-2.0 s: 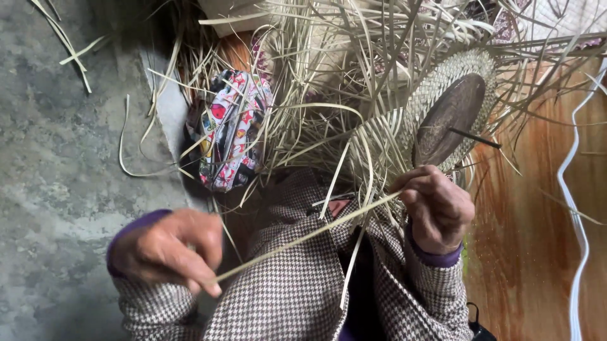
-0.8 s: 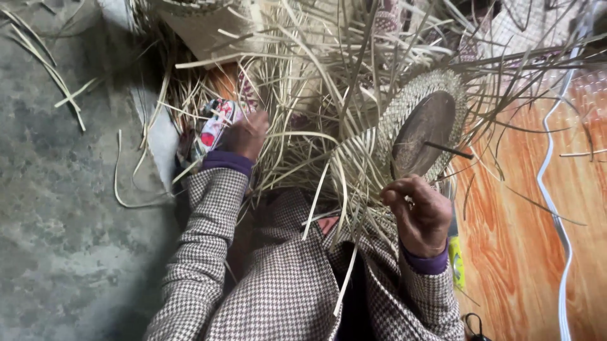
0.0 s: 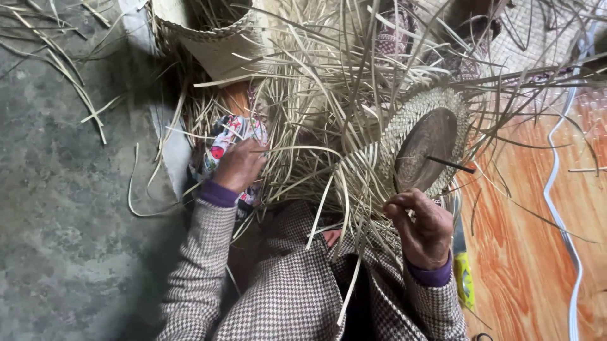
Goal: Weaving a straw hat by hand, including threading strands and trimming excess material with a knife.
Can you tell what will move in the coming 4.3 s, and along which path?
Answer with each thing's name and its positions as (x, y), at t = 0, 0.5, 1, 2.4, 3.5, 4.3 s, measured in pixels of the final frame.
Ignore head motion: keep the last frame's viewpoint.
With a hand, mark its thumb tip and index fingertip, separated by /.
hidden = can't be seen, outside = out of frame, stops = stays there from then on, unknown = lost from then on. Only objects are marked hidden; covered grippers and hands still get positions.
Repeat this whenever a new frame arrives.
partly woven straw hat on a wooden form: (406, 150) (406, 150) (406, 150) (406, 153) (409, 163) (407, 163)
left hand: (270, 160)/(266, 158) (278, 213)/(288, 206) (320, 167)/(320, 164) (355, 171)/(341, 162) (348, 176)/(356, 168) (348, 183)/(359, 174)
right hand: (385, 203)/(384, 209) (388, 207)/(386, 215) (393, 208)/(391, 217) (359, 191)/(361, 181) (389, 173)/(390, 175) (388, 169)/(388, 174)

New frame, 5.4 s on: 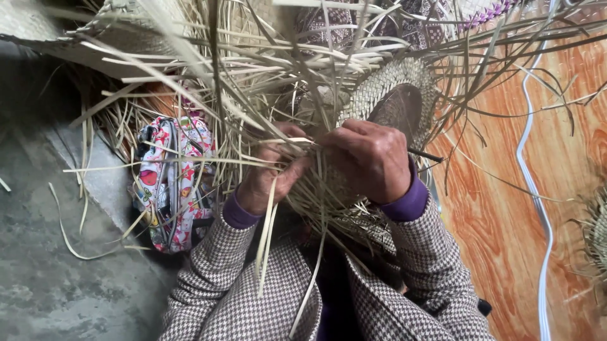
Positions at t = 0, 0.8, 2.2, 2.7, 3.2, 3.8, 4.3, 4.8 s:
left hand: (310, 158)/(305, 138) (295, 164)/(281, 163) (290, 169)/(292, 169) (284, 164)/(289, 172) (286, 165)/(289, 167) (291, 159)/(289, 163) stops
right hand: (327, 144)/(326, 145) (308, 234)/(308, 230) (323, 198)/(351, 185) (371, 210)/(372, 205) (421, 270)/(419, 261) (275, 173)/(279, 172) (308, 205)/(295, 195) (300, 183)/(303, 187)

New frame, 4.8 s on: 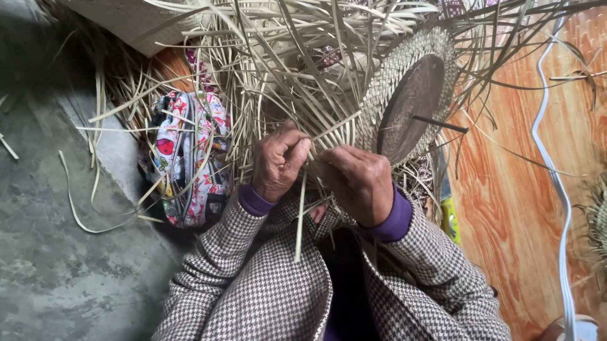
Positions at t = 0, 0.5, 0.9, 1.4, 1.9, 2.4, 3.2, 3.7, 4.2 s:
left hand: (307, 138)/(309, 144) (305, 141)/(307, 140) (315, 140)/(317, 139) (312, 132)/(316, 135) (314, 133)/(315, 130) (316, 133)/(316, 133) (317, 131)/(317, 132) (315, 135)/(313, 124) (318, 136)/(319, 131)
right hand: (319, 160)/(321, 164) (327, 141)/(312, 134) (314, 129)/(317, 128) (313, 160)/(322, 169) (332, 167)/(328, 167) (334, 145)/(339, 150) (316, 128)/(319, 133) (318, 114)/(330, 123) (305, 116)/(320, 120)

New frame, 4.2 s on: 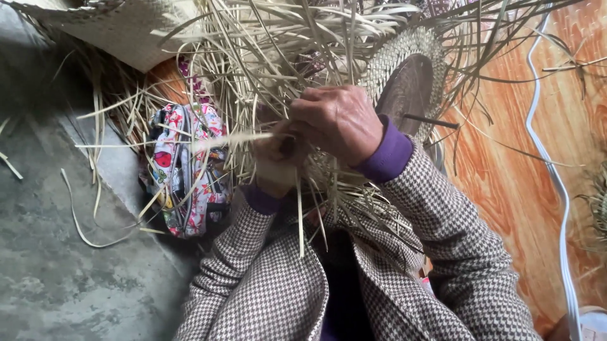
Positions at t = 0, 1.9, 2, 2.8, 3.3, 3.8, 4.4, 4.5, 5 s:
left hand: (306, 139)/(306, 134) (299, 127)/(302, 130) (314, 126)/(314, 132) (311, 133)/(308, 132) (311, 135)/(309, 135) (317, 145)/(314, 144) (316, 137)/(314, 142) (317, 134)/(317, 137) (322, 128)/(323, 129)
right hand: (289, 121)/(304, 123) (302, 120)/(308, 123) (297, 122)/(307, 124) (328, 131)/(337, 132) (338, 123)/(329, 124) (342, 119)/(346, 128) (296, 99)/(315, 108) (300, 117)/(313, 114) (310, 118)/(318, 119)

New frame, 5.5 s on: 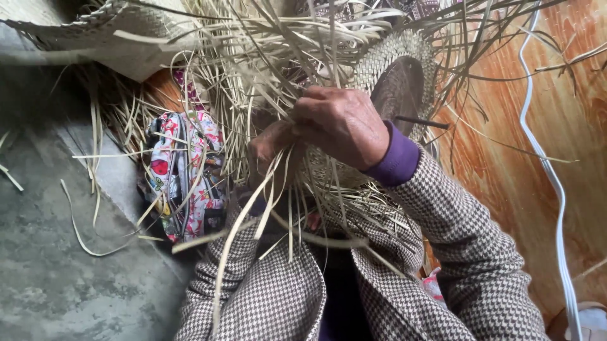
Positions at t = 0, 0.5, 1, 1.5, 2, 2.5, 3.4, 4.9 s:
left hand: (287, 142)/(307, 139) (300, 138)/(293, 136) (304, 140)/(287, 138) (305, 139)/(283, 127) (311, 140)/(314, 133) (304, 137)/(287, 121) (305, 134)/(298, 127) (307, 135)/(297, 132)
right hand: (292, 125)/(301, 125) (320, 168)/(321, 173) (321, 145)/(332, 151) (343, 153)/(341, 153) (299, 118)/(290, 125) (319, 125)/(323, 127) (334, 99)/(336, 109) (327, 123)/(330, 124)

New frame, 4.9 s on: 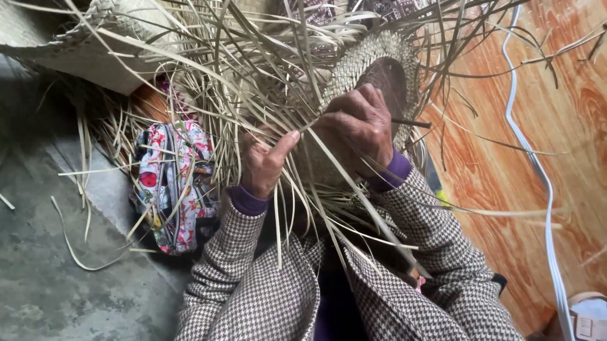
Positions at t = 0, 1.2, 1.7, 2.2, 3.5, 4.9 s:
left hand: (298, 137)/(288, 134) (293, 137)/(297, 135) (294, 143)/(299, 133) (300, 132)/(295, 124) (303, 130)/(297, 119) (308, 121)/(303, 118)
right hand: (314, 124)/(317, 125) (302, 151)/(313, 150) (298, 138)/(299, 134) (296, 116)/(305, 116) (292, 116)/(303, 104) (310, 114)/(316, 101)

